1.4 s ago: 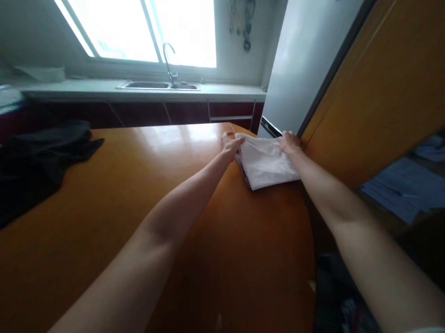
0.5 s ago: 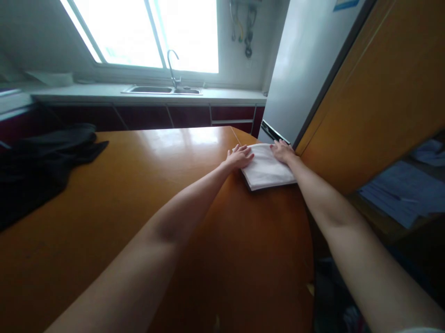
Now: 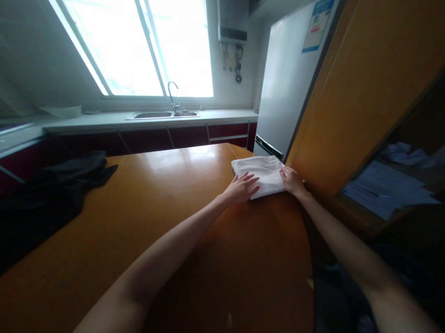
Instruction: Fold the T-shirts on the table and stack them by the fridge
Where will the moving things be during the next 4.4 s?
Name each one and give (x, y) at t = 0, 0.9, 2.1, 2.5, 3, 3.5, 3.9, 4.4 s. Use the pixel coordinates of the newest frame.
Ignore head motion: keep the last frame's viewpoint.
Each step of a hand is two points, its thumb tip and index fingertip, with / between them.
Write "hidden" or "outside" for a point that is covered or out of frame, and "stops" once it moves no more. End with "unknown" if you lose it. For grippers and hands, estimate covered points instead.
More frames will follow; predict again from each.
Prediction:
black Nike T-shirt: (45, 199) (45, 199) (45, 199) (45, 199) (45, 199) (88, 215) (91, 214) (102, 217)
left hand: (258, 187)/(259, 179) (167, 219)/(170, 207) (169, 229)/(172, 215) (172, 232)/(174, 218) (99, 225)/(101, 214) (119, 219)/(123, 217) (137, 221)/(139, 225) (154, 227)/(157, 216)
right hand: (279, 171)/(277, 169) (185, 209)/(190, 198) (190, 215)/(193, 205) (195, 215)/(198, 205) (195, 214)/(198, 205) (194, 215)/(197, 206) stops

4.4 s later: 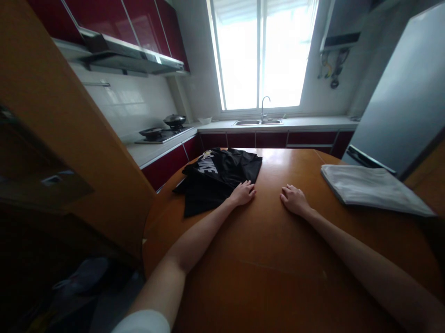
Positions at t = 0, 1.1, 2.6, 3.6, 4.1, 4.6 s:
black Nike T-shirt: (221, 179) (231, 182) (266, 214) (269, 226) (275, 221) (275, 207)
left hand: (256, 191)/(257, 186) (263, 197)/(262, 187) (251, 193)/(251, 185) (237, 171)/(237, 168) (245, 167)/(241, 164) (254, 184)/(257, 183)
right hand: (281, 195)/(282, 190) (286, 185)/(284, 181) (261, 236)/(280, 246) (300, 164)/(300, 165) (286, 166)/(291, 164) (279, 163)/(279, 162)

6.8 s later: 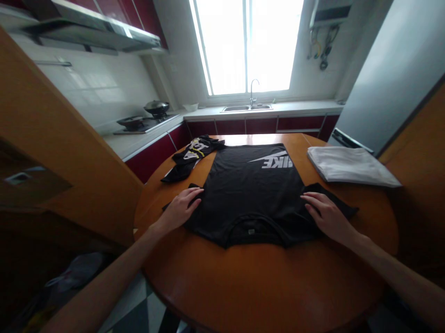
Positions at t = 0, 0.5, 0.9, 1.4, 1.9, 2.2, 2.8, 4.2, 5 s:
black Nike T-shirt: (252, 190) (252, 190) (252, 190) (252, 190) (254, 194) (254, 203) (254, 201) (256, 200) (255, 205)
left hand: (200, 201)/(204, 192) (212, 209)/(217, 194) (230, 235)/(243, 214) (237, 193)/(236, 182) (234, 199)/(231, 188) (233, 199)/(229, 187) (218, 189)/(213, 181) (170, 218)/(162, 220) (204, 204)/(201, 202)
right hand: (305, 207)/(299, 201) (307, 205)/(300, 194) (282, 238)/(272, 208) (265, 196)/(267, 184) (270, 203)/(275, 191) (271, 204)/(276, 191) (279, 192)/(283, 183) stops

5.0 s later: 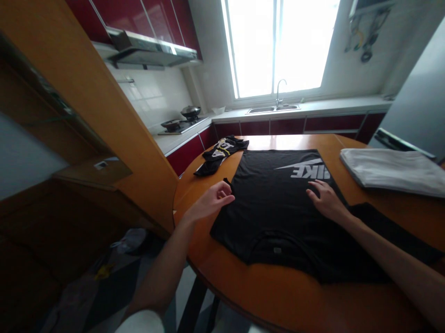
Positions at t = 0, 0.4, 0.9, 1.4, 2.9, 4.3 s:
left hand: (232, 193)/(229, 192) (239, 194)/(243, 191) (244, 203)/(243, 190) (254, 213)/(253, 196) (252, 212)/(255, 197) (234, 191)/(237, 189)

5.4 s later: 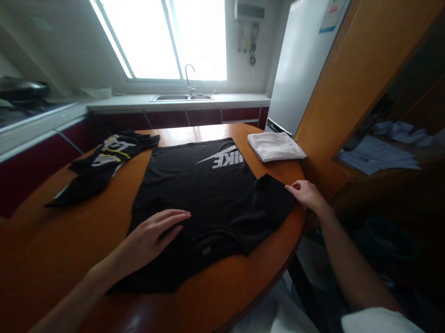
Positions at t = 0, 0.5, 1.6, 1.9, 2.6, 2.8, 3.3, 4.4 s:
black Nike T-shirt: (200, 194) (201, 192) (187, 196) (189, 195) (196, 194) stops
left hand: (182, 229)/(192, 217) (265, 252)/(273, 222) (266, 277)/(276, 253) (266, 268)/(275, 261) (248, 219)/(247, 220) (249, 220)/(246, 220) (246, 215)/(251, 205) (267, 256)/(276, 231)
right hand: (287, 187)/(291, 190) (289, 190)/(293, 192) (249, 182)/(248, 178) (249, 176)/(246, 175) (239, 174)/(241, 177) (241, 171)/(245, 176) (253, 161)/(250, 163) (234, 182)/(232, 172)

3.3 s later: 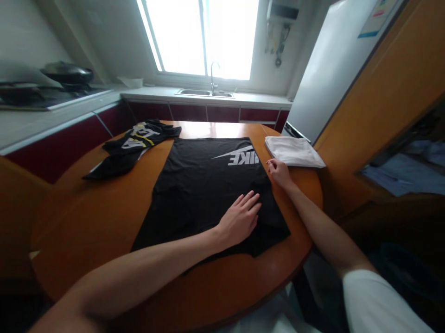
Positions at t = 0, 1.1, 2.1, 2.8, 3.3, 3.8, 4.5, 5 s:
left hand: (257, 216)/(263, 206) (275, 259)/(286, 237) (191, 173)/(198, 169) (197, 203)/(197, 189) (196, 202)/(197, 188) (161, 174)/(172, 174) (180, 187)/(182, 185) (182, 197)/(186, 196)
right hand: (269, 163)/(265, 164) (247, 181)/(246, 171) (253, 177)/(245, 172) (235, 191)/(234, 177) (230, 193)/(228, 182) (258, 168)/(254, 163) (256, 170)/(251, 166) (260, 166)/(256, 165)

